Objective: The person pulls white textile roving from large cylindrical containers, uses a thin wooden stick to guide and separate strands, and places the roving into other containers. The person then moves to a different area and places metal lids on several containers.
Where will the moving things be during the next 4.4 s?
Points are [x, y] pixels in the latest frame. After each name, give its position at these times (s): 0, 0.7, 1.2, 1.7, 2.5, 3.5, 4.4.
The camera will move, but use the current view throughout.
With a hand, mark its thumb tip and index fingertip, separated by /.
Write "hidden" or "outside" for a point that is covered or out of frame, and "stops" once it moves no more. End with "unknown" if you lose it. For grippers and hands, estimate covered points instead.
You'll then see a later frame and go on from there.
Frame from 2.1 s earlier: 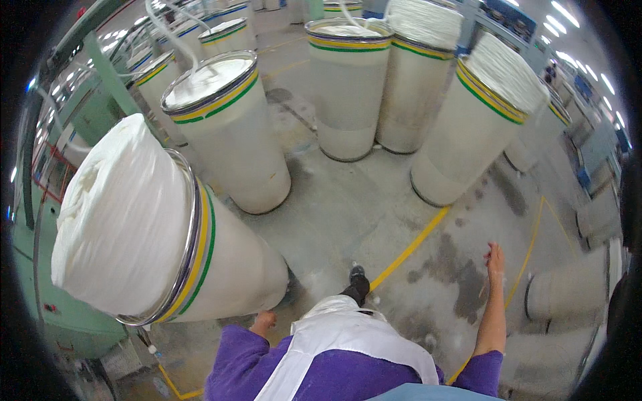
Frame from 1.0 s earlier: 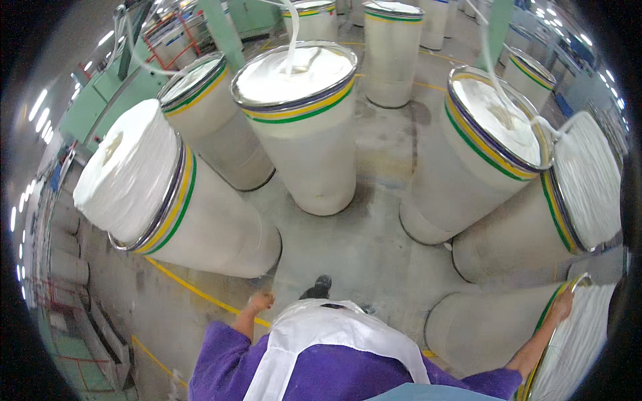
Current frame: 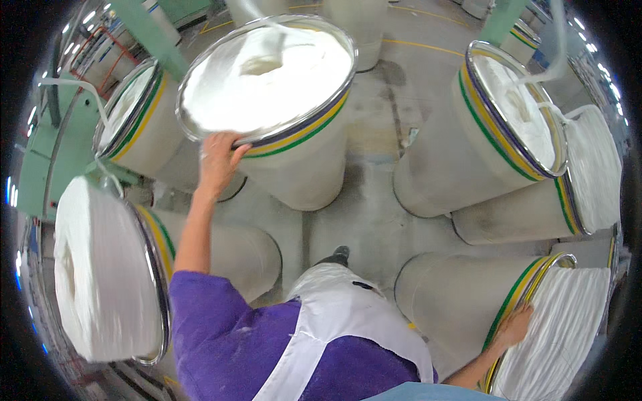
full roving can with yellow and green bands: [480, 309] [420, 314] [398, 309] [416, 295] stops
full roving can with navy, yellow and green bands: [176, 271] [186, 262] [187, 266] [170, 269] [161, 227] stops
nearly empty striped roving can: [291, 138] [279, 157] [279, 157] [279, 157] [264, 133] [274, 115] [274, 115]
small coil of white roving: [266, 78] [266, 78] [266, 78] [266, 78] [266, 78] [254, 91] [261, 86]
left hand: [249, 151]/[239, 141] [175, 327]/[167, 326] [160, 336]/[152, 335] [136, 342]/[137, 337] [210, 162]/[208, 161] [202, 141]/[211, 142] [228, 120]/[237, 113]
right hand: [524, 305]/[529, 307] [431, 304]/[451, 289] [427, 255]/[447, 249] [289, 318]/[300, 318] [293, 255]/[304, 239] [259, 159]/[264, 150] [234, 156]/[250, 153]

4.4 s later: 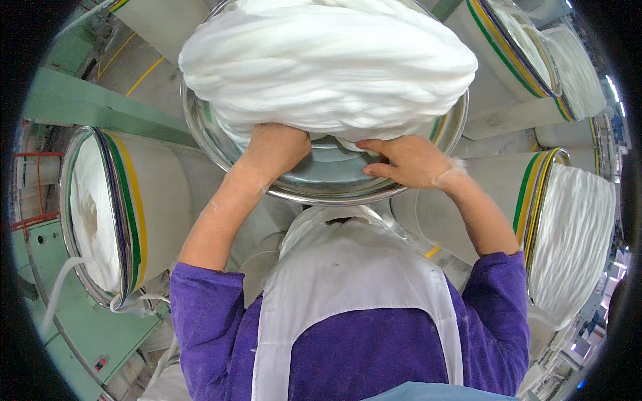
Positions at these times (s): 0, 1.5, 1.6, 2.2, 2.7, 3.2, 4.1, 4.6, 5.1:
full roving can with yellow and green bands: [497, 200] [497, 200] [497, 200] [497, 200] [497, 200] [497, 200] [492, 227] [485, 212] [488, 197]
nearly empty striped roving can: [329, 165] [329, 165] [329, 165] [329, 165] [329, 165] [329, 165] [384, 133] [382, 125] [346, 120]
small coil of white roving: [329, 68] [355, 40] [356, 40] [343, 20] outside [356, 12] [366, 51] stops
left hand: [301, 131]/[303, 116] [407, 136]/[389, 121] [407, 135]/[389, 119] [365, 107]/[351, 85] [366, 73]/[355, 54] [347, 102]/[347, 84] [347, 161]/[326, 148] [358, 175]/[337, 162] [375, 222]/[383, 197]
right hand: [371, 175]/[370, 159] [352, 127]/[350, 127] [353, 127]/[350, 127] [462, 55]/[461, 44] [500, 89]/[485, 83] [557, 325]/[562, 322] [514, 290]/[518, 290] [524, 214]/[526, 224] [515, 121]/[530, 112]

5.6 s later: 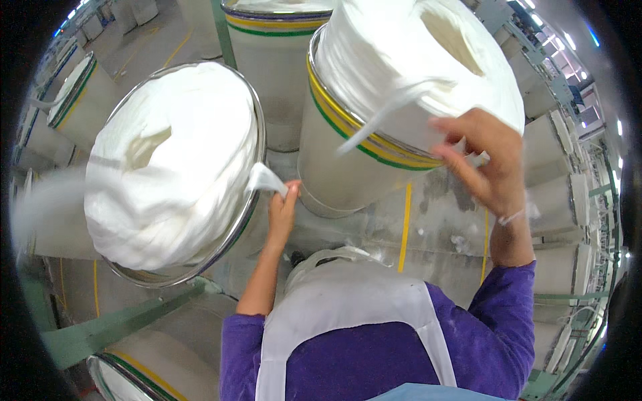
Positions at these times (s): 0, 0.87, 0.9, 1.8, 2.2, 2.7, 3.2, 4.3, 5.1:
white roving strand: [381, 115] [397, 165] [398, 163] [388, 173] [408, 140] [413, 141] [414, 194] [419, 189] [416, 188]
left hand: [296, 190]/[294, 181] [400, 174]/[393, 162] [412, 177]/[403, 166] [398, 221]/[397, 211] [271, 202]/[253, 193] [305, 233]/[304, 226] [314, 222]/[309, 211] [343, 214]/[339, 199] [346, 205]/[336, 184]
right hand: [437, 149]/[432, 122] [376, 246]/[365, 231] [378, 248]/[367, 232] [387, 252]/[390, 260] [378, 255]/[379, 253] [382, 187]/[368, 177] [356, 195]/[351, 207] [361, 209]/[360, 201] [366, 212]/[359, 218]

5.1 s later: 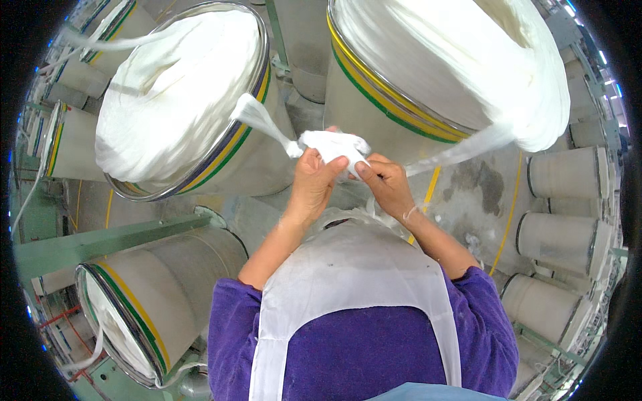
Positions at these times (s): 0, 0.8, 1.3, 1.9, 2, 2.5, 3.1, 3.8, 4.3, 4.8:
thin wooden stick: hidden hidden [466, 120] [288, 106] [289, 108] [262, 104] [268, 93] [275, 99] [275, 93] [256, 184]
white roving strand: [431, 162] [420, 160] [399, 162] [398, 169] [405, 169] [406, 173] [393, 170] [389, 175] [382, 186] [364, 195]
left hand: [338, 155]/[336, 131] [323, 142]/[326, 123] [331, 143]/[340, 124] [358, 188]/[353, 165] [358, 186]/[352, 171] [354, 185]/[365, 171] [346, 168]/[360, 157] [333, 162]/[350, 158] [324, 159]/[343, 165] [321, 181]/[335, 186]
right hand: [359, 168]/[354, 175] [419, 261]/[410, 249] [454, 143]/[430, 152] [267, 98]/[279, 109] [283, 131]/[279, 120] [291, 136]/[265, 115] [281, 149]/[273, 129] [273, 125]/[279, 122] [268, 121]/[277, 120] [259, 180]/[275, 169]

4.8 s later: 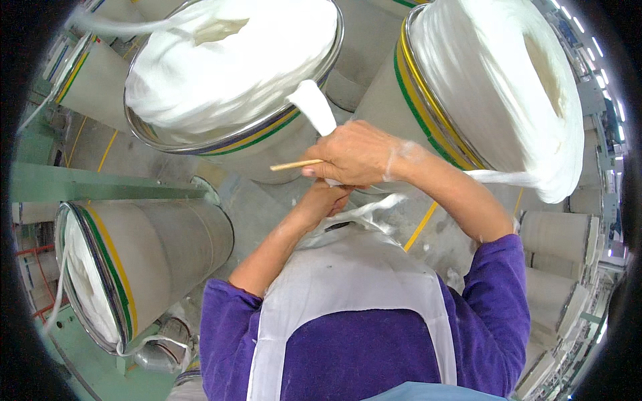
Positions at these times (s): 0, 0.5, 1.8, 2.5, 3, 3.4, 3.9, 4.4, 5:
full roving can with navy, yellow and green bands: hidden hidden hidden hidden [476, 30] [465, 29] [469, 39] [483, 57] [481, 84]
thin wooden stick: [299, 164] [358, 39] [583, 252] [591, 146] [572, 86] [548, 47] [523, 33] [515, 38] [527, 54]
left hand: [356, 180]/[364, 189] [332, 195]/[337, 199] [438, 198]/[432, 196] [511, 104]/[507, 98] [506, 32]/[506, 26] [490, 17]/[488, 12] [507, 45]/[505, 41] [526, 90]/[525, 86] [536, 156]/[536, 165]
right hand: [308, 161]/[319, 156] [350, 56]/[346, 73] [594, 266]/[589, 270] [602, 155]/[599, 158] [587, 93]/[586, 89] [548, 50]/[546, 52] [523, 34]/[522, 34] [516, 41]/[513, 38] [529, 56]/[526, 54]

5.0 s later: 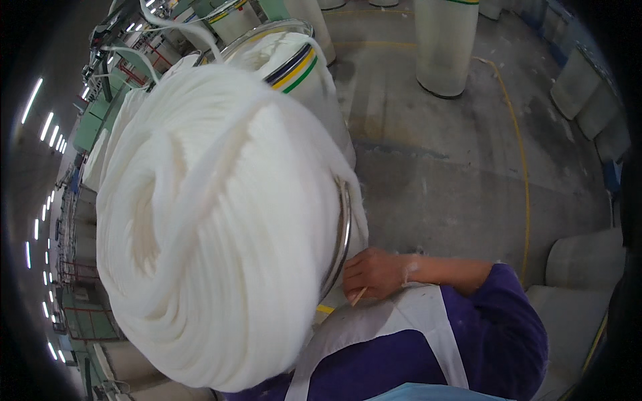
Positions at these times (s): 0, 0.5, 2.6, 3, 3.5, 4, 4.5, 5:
thin wooden stick: [359, 296] hidden [327, 94] [333, 94] [322, 79] [326, 83] [320, 81] [333, 88]
white roving strand: [206, 175] [206, 175] [206, 175] [315, 219] [325, 191] [330, 139] stops
white roving tail end: [329, 85] [329, 85] [341, 128] [343, 121] [323, 105] [324, 110] [317, 108] [336, 115]
left hand: [201, 319]/[194, 320] [353, 284]/[356, 289] [342, 114]/[334, 119] [346, 173]/[342, 186] [333, 157]/[331, 162] [334, 106]/[327, 114] [339, 106]/[333, 107] [330, 104]/[320, 109]
right hand: [351, 300]/[353, 292] [429, 147]/[432, 155] [341, 96]/[342, 103] [344, 96]/[350, 98] [327, 84]/[335, 91] [348, 88]/[332, 97] [339, 88]/[330, 94] [344, 91]/[348, 90]

